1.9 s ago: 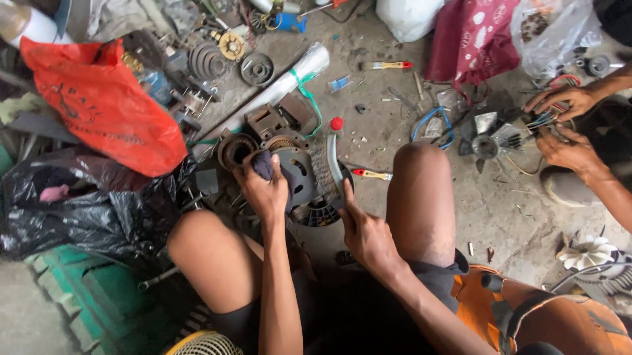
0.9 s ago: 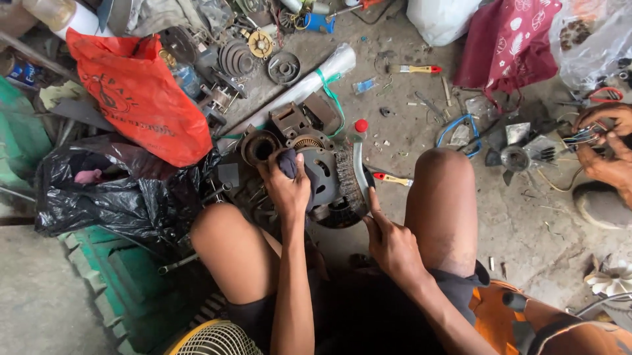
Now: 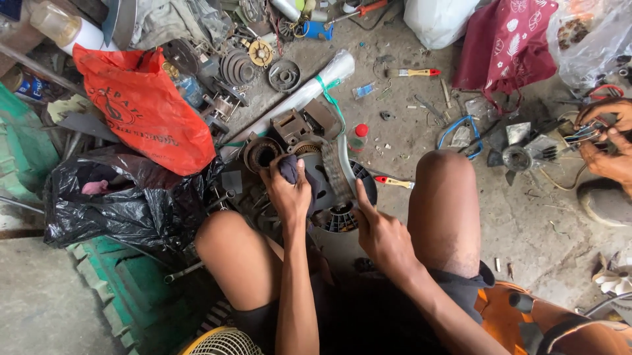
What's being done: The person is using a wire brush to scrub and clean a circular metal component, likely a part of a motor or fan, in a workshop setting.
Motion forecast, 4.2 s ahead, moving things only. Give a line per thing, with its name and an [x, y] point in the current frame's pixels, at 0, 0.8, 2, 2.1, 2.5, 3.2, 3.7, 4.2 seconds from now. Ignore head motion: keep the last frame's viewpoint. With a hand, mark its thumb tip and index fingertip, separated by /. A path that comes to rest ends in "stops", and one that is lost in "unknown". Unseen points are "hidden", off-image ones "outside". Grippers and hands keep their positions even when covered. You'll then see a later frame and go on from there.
wire brush: [345, 172] [332, 149] [335, 173] [336, 172] [337, 179] [322, 156] [331, 163] [345, 170]
left hand: [303, 162]/[290, 157] [299, 159]/[286, 153] [293, 161]/[280, 158] [292, 160]/[279, 157] [295, 161]/[283, 156] [291, 159]/[277, 155] [295, 159]/[282, 154] [302, 167]/[289, 161]
right hand: [359, 215]/[357, 183] [341, 189]/[342, 158] [352, 216]/[352, 184] [353, 214]/[353, 183] [354, 224]/[353, 191] [335, 196]/[336, 166] [343, 203]/[345, 174] [358, 214]/[359, 183]

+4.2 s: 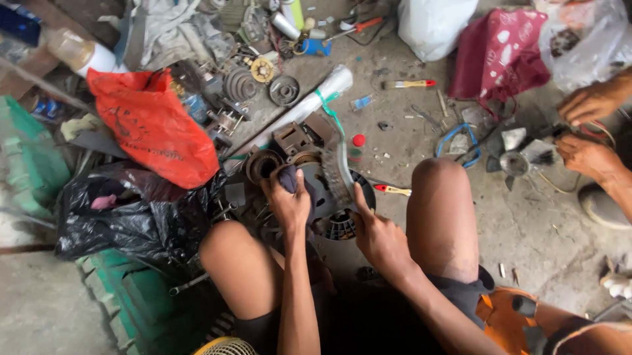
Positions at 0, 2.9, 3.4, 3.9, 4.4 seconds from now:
wire brush: [343, 176] [328, 185] [310, 151] [324, 150] [334, 156]
dark cloth rag: [288, 178] hidden [270, 167] [285, 162] [288, 167]
round slotted metal motor part: [315, 190] [303, 203] [295, 176] [308, 172] [313, 177]
left hand: [300, 174]/[288, 168] [302, 197]/[294, 196] [279, 161]/[265, 158] [296, 155]/[283, 151] [301, 160]/[288, 156]
right hand: [356, 218]/[357, 187] [343, 220]/[343, 199] [323, 185]/[321, 159] [334, 185]/[335, 157] [345, 191]/[346, 163]

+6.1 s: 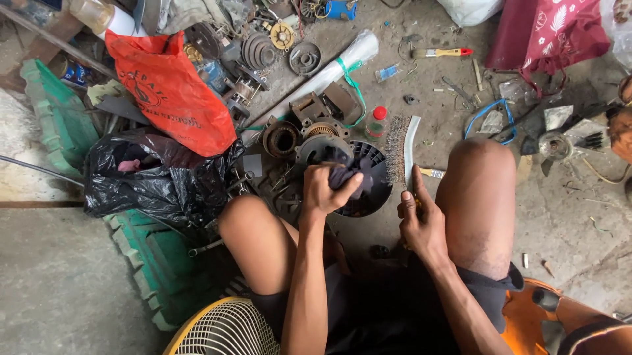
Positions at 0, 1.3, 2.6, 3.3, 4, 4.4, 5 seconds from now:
wire brush: [406, 155] [387, 156] [352, 120] [371, 158] [371, 131] [373, 155] [362, 144]
dark cloth rag: [346, 177] [296, 162] [302, 136] stops
left hand: [364, 176]/[338, 192] [300, 133]/[282, 147] [325, 130]/[309, 136] [323, 132]/[310, 139] stops
right hand: [408, 195]/[413, 169] [394, 193]/[398, 169] [359, 164]/[361, 133] [375, 200]/[378, 173] [378, 172]/[381, 144] [380, 203]/[381, 170] [371, 191]/[371, 158]

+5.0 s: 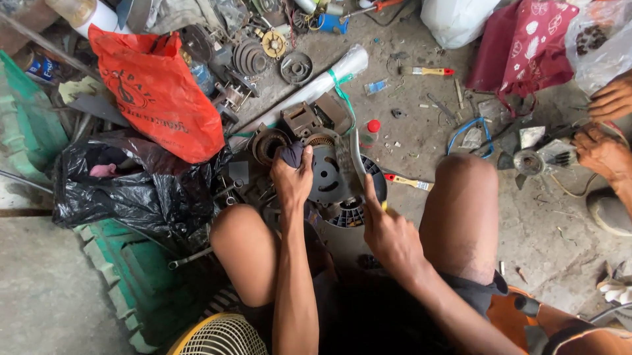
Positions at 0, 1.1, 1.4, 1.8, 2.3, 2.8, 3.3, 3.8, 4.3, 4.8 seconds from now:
wire brush: [354, 163] [354, 157] [350, 145] [361, 146] [343, 140] [343, 142] [341, 152] [353, 162] [357, 172] [361, 169]
dark cloth rag: [293, 154] [288, 158] [286, 158] [288, 158] [284, 159] [281, 158] [280, 159] [284, 158] stops
left hand: [310, 149]/[303, 158] [305, 153]/[299, 161] [302, 151]/[296, 159] [304, 152]/[299, 160] [299, 153]/[297, 161] [296, 151]/[292, 167] [297, 153]/[290, 163] [301, 151]/[295, 163] stops
right hand: [367, 210]/[365, 176] [366, 202]/[366, 169] [357, 186]/[359, 155] [365, 183]/[367, 155] [353, 183]/[358, 149] [358, 188]/[359, 153] [353, 198]/[352, 164] [365, 209]/[366, 174] [372, 219]/[374, 186] [373, 219]/[373, 183]

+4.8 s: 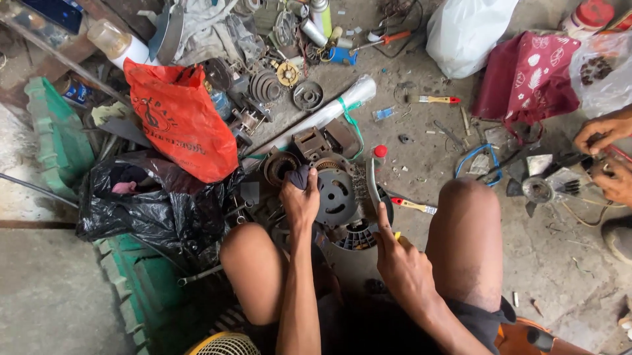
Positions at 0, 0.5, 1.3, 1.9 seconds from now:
wire brush: [369, 190] [369, 196] [363, 168] [349, 154]
right hand: [379, 239]/[380, 204] [382, 245]/[380, 210] [370, 213]/[372, 180] [361, 200]/[361, 167]

